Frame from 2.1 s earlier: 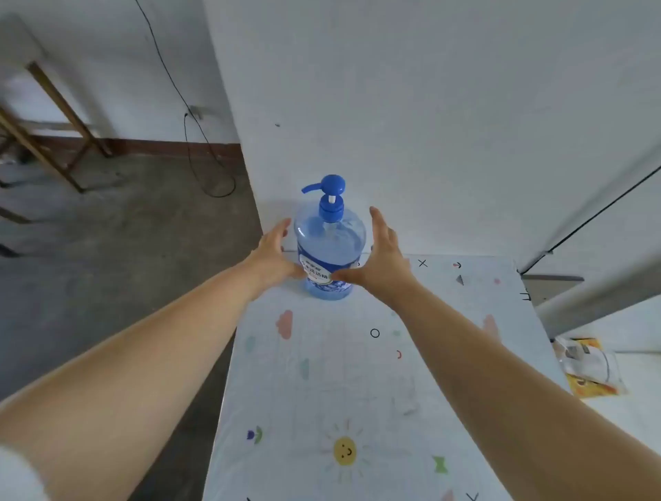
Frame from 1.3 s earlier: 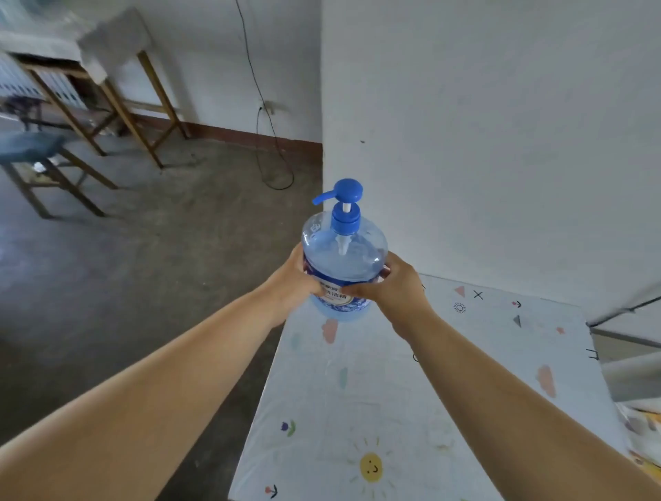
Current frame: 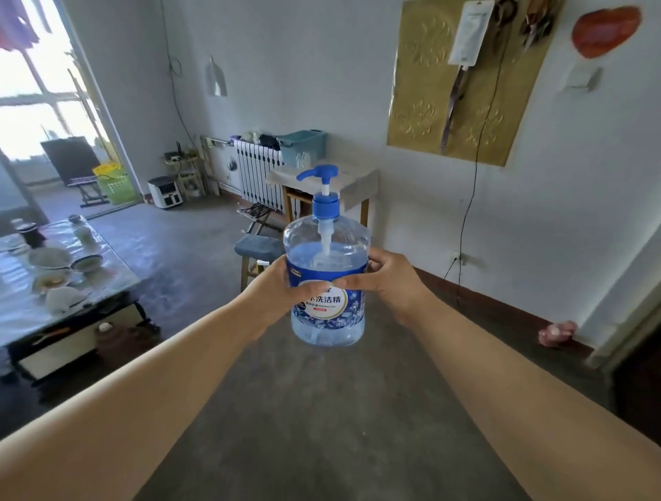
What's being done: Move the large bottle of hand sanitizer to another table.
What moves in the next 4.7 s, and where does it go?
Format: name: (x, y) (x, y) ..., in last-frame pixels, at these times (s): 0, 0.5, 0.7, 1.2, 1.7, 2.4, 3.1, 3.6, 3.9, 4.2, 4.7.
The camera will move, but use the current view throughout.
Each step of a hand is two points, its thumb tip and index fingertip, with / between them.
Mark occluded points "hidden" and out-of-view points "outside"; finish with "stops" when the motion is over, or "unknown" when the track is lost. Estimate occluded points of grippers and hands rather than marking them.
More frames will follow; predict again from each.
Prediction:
large blue pump bottle: (326, 275) (321, 171) (316, 167) (302, 138) (315, 130) (338, 124) (331, 127) (329, 139) (328, 147) (327, 151) (327, 153)
left hand: (333, 285)/(327, 254) (322, 174)/(313, 163) (319, 168)/(309, 162) (301, 138)/(298, 134) (314, 130)/(310, 127) (337, 123)/(334, 120) (329, 126)/(327, 123) (326, 137)/(325, 135) (324, 144)/(324, 142) (322, 148)/(323, 144) (322, 151)/(323, 150)
right hand: (336, 285)/(339, 256) (325, 174)/(327, 160) (319, 166)/(322, 157) (303, 138)/(308, 132) (316, 127)/(319, 123) (339, 122)/(342, 118) (329, 126)/(334, 122) (327, 137)/(332, 133) (326, 146)/(332, 142) (324, 149)/(331, 145) (336, 151)/(339, 147)

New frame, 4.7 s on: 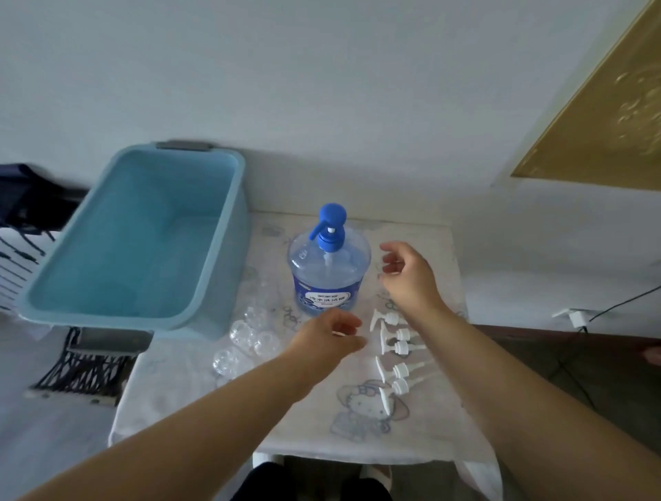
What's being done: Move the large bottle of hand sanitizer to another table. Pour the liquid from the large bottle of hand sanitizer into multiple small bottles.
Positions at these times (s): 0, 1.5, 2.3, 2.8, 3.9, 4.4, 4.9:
small clear plastic bottle: (266, 344) (270, 356) (288, 292) (291, 278) (291, 276) (289, 277) (287, 285)
left hand: (367, 339)/(362, 326) (273, 405)/(272, 398) (301, 301)/(293, 281) (304, 288)/(297, 265) (301, 290)/(291, 262) (302, 291)/(293, 262) (300, 295)/(293, 273)
right hand: (384, 277)/(380, 248) (260, 359)/(274, 324) (336, 237)/(326, 235) (309, 205)/(307, 203) (323, 203)/(297, 189) (320, 207)/(314, 198) (320, 222)/(323, 215)

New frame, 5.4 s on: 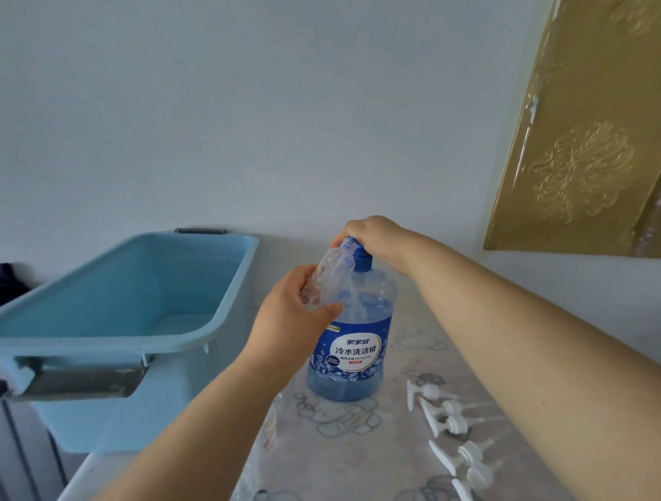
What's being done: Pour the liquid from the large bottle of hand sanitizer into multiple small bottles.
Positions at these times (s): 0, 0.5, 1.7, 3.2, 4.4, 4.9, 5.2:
left hand: (342, 300)/(333, 272) (344, 290)/(333, 263) (345, 289)/(332, 262) (343, 291)/(333, 261) (341, 297)/(331, 267) (338, 305)/(328, 272) (341, 291)/(329, 260)
right hand: (347, 235)/(346, 252) (347, 231)/(346, 242) (349, 224)/(346, 241) (347, 224)/(339, 234) (354, 239)/(345, 233) (353, 250)/(348, 254) (356, 233)/(354, 239)

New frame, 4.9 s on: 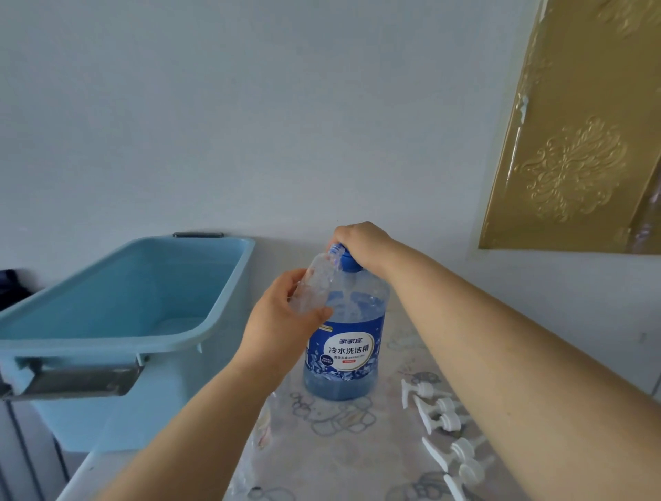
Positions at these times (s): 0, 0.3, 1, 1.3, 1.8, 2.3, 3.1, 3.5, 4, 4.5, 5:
small clear plastic bottle: (316, 283) (318, 272) (317, 271) (315, 282) (317, 277) (319, 270) (320, 272) (321, 281) (322, 275) (320, 272) (317, 277)
left hand: (329, 305)/(319, 273) (331, 291)/(319, 261) (330, 288)/(316, 257) (328, 300)/(314, 271) (331, 297)/(317, 268) (332, 290)/(320, 260) (333, 292)/(322, 263) (336, 302)/(325, 277) (335, 297)/(326, 273) (335, 292)/(326, 270) (329, 298)/(322, 273)
right hand: (346, 251)/(341, 255) (348, 234)/(347, 241) (342, 225)/(345, 238) (344, 240)/(350, 247) (341, 234)/(351, 240) (342, 226)/(333, 239) (340, 228)/(334, 243) (338, 241)/(335, 255) (347, 245)/(339, 247) (341, 224)/(333, 236) (343, 235)/(334, 253)

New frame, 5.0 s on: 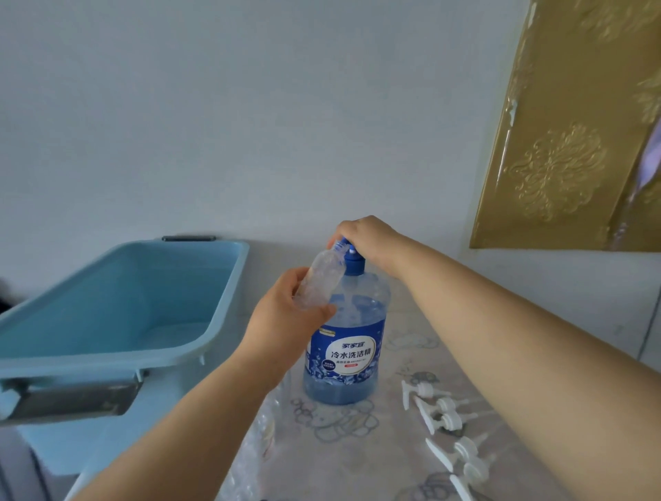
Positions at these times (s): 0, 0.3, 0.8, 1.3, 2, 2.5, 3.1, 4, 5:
small clear plastic bottle: (320, 280) (324, 274) (327, 273) (325, 282) (323, 282) (327, 274) (338, 296) (384, 387) (381, 395)
left hand: (333, 302)/(325, 276) (338, 295)/(329, 272) (340, 296)/(331, 273) (339, 307)/(330, 284) (335, 307)/(329, 283) (345, 295)/(331, 270) (365, 318)/(343, 287) (402, 398)/(381, 354) (240, 479)/(205, 440)
right hand: (343, 237)/(335, 255) (338, 232)/(330, 246) (340, 230)/(331, 244) (335, 241)/(326, 249) (335, 244)/(325, 251) (339, 231)/(326, 243) (361, 184)/(349, 206) (402, 376)/(386, 365) (278, 462)/(257, 439)

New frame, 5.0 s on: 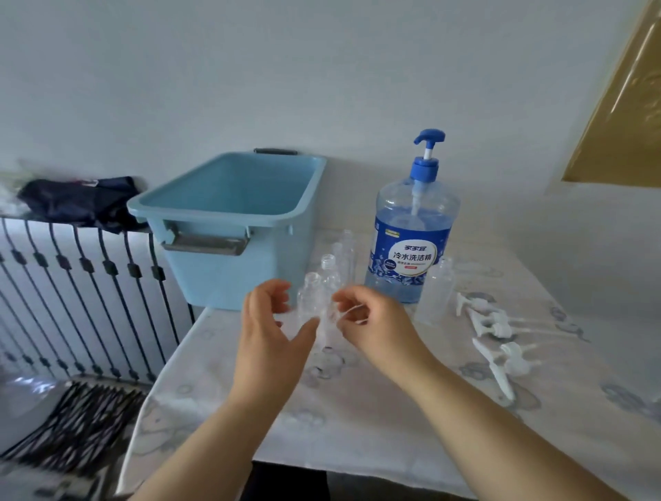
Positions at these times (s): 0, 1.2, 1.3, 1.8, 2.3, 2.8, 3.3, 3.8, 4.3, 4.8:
small clear plastic bottle: (312, 308) (392, 185) (393, 184) (396, 173) (392, 184) (393, 182) (398, 174) (398, 170) (395, 180) (393, 185)
left hand: (315, 321)/(291, 288) (404, 190)/(394, 189) (404, 187)/(394, 186) (407, 178)/(401, 167) (406, 194)/(396, 178) (406, 196)/(390, 181) (408, 190)/(394, 172) (409, 185)/(398, 167) (404, 196)/(394, 178) (405, 198)/(392, 179)
right hand: (343, 319)/(328, 300) (452, 140)/(431, 123) (446, 124)/(426, 118) (410, 134)/(397, 138) (412, 144)/(390, 146) (402, 150)/(397, 155) (404, 142)/(398, 146) (408, 139)/(404, 143) (407, 150)/(396, 156) (406, 152)/(394, 159)

